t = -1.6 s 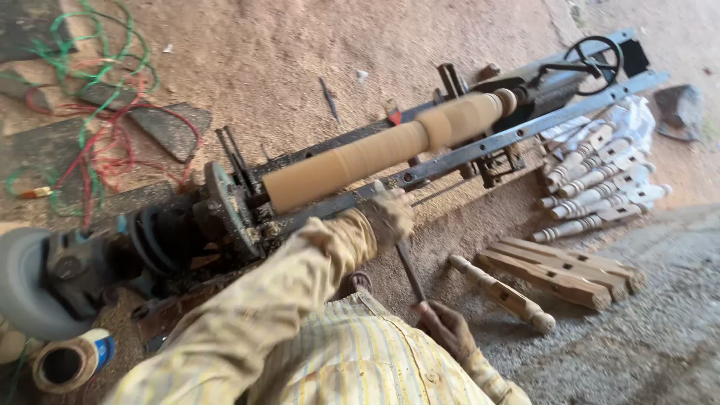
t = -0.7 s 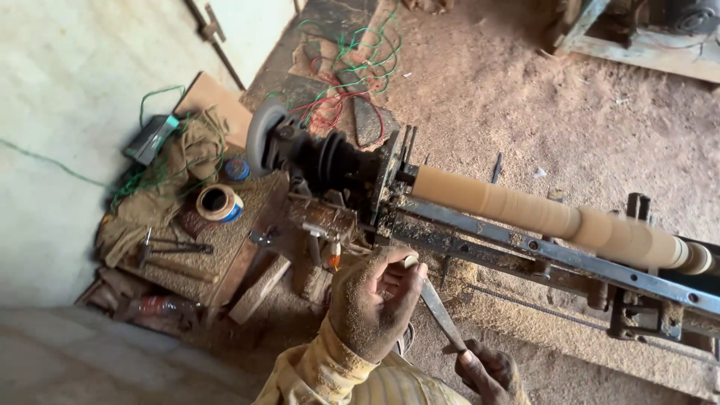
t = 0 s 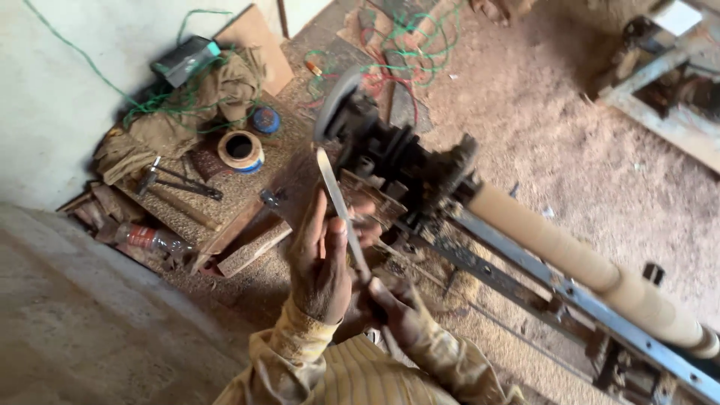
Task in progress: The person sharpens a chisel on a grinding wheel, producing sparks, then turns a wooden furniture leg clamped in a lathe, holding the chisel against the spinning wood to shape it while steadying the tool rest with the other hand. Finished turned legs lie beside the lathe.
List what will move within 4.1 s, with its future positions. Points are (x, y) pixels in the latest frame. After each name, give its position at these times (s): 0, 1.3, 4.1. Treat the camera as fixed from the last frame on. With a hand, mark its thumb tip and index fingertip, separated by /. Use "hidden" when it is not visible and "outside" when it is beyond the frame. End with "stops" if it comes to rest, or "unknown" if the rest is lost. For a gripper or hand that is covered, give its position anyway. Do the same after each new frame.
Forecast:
long metal chisel: (353, 242) (314, 201) (273, 233)
left hand: (336, 219)/(326, 175) (330, 186)/(339, 176) (274, 192)/(294, 179)

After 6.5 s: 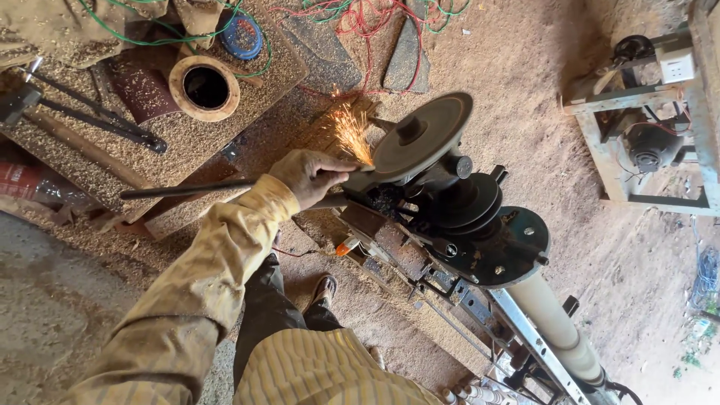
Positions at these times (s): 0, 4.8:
left hand: (347, 179)/(356, 170) (353, 169)/(373, 146)

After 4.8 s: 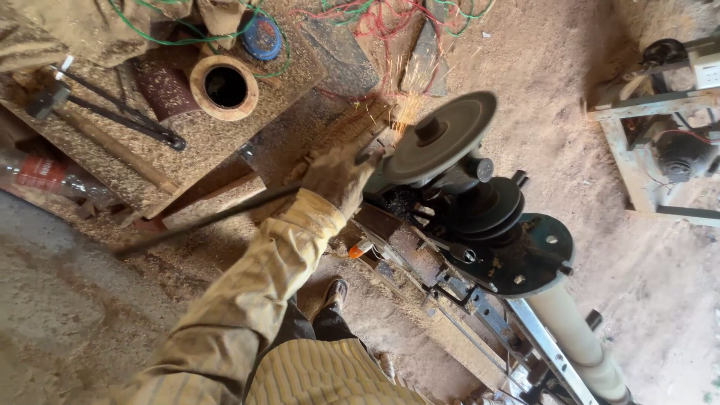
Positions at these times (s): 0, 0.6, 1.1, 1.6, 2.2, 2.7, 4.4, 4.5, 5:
long metal chisel: (253, 204) (203, 136) (210, 135) (396, 313) (452, 362) (431, 355) (403, 303) (409, 305) (431, 338)
left hand: (362, 177)/(383, 154) (213, 119)/(209, 142) (192, 131)/(184, 125) (383, 331)/(389, 324) (463, 378)/(448, 378) (435, 384)/(417, 377) unknown

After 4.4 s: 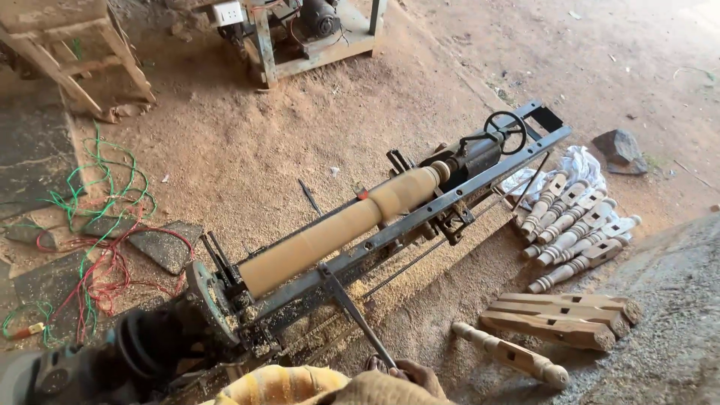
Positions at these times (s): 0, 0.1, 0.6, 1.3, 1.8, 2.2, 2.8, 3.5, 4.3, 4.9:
long metal chisel: (362, 324) (360, 322) (374, 326) (376, 323) (369, 325) (378, 328) (375, 325) (370, 335) (384, 332) (387, 329)
right hand: (392, 374)/(391, 366) (394, 371)/(392, 366) (396, 369)/(394, 357) (417, 379)/(408, 349) (410, 390)/(404, 357) (410, 395)/(409, 362) (421, 377)/(411, 348) (412, 394)/(406, 362) (416, 400)/(416, 369) (429, 390)/(422, 360)

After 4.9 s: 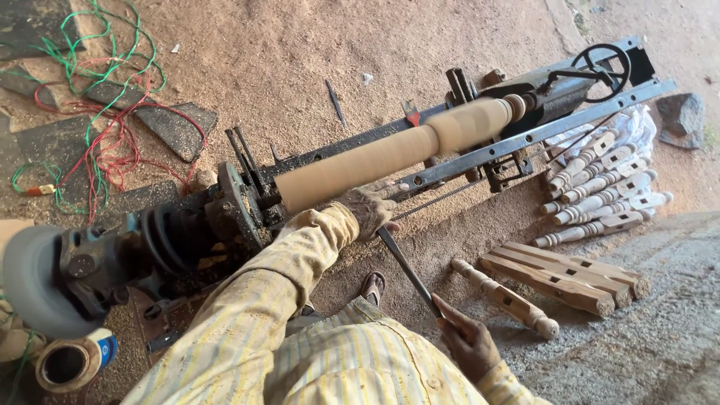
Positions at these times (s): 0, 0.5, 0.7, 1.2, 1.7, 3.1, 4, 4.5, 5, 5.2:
long metal chisel: (406, 266) (392, 267) (385, 269) (375, 273) (380, 276) (379, 275) (367, 276) (377, 277) stops
left hand: (398, 231)/(387, 212) (378, 238)/(366, 220) (373, 239)/(360, 222) (370, 238)/(356, 218) (381, 229)/(374, 202) (371, 243)/(354, 231) (367, 233)/(362, 216) (368, 241)/(353, 227) (367, 246)/(344, 235) (363, 243)/(339, 234)
right hand: (439, 327)/(435, 299) (435, 323)/(427, 296) (430, 325)/(422, 298) (411, 339)/(411, 309) (404, 342)/(407, 314) (420, 329)/(413, 300) (387, 340)/(391, 312) (408, 338)/(404, 306) (416, 335)/(408, 303) (416, 333)/(407, 303)

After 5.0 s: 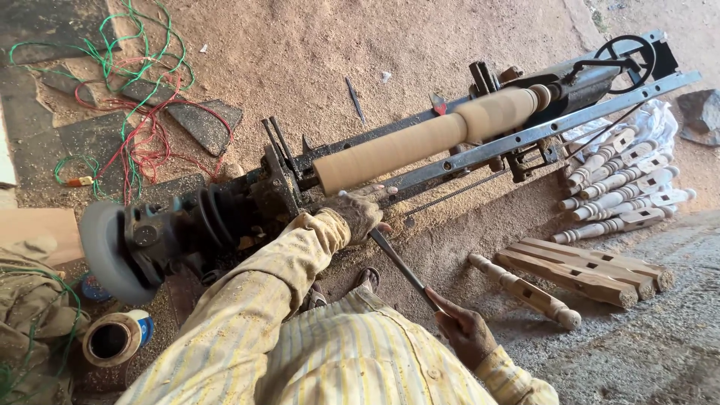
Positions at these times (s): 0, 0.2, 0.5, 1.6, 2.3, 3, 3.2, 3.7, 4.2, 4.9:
left hand: (389, 231)/(367, 222) (385, 230)/(362, 222) (380, 232)/(359, 223) (383, 223)/(375, 214) (395, 222)/(389, 210) (388, 230)/(368, 220) (380, 232)/(363, 223) (369, 237)/(353, 228) (367, 235)/(353, 229) (385, 234)/(370, 222)
right hand: (437, 318)/(429, 287) (437, 316)/(428, 287) (434, 317)/(425, 286) (419, 326)/(420, 298) (422, 328)/(424, 298) (437, 320)/(431, 290) (440, 319)/(432, 287) (437, 316)/(427, 287) (437, 316)/(427, 286) (428, 332)/(425, 301)

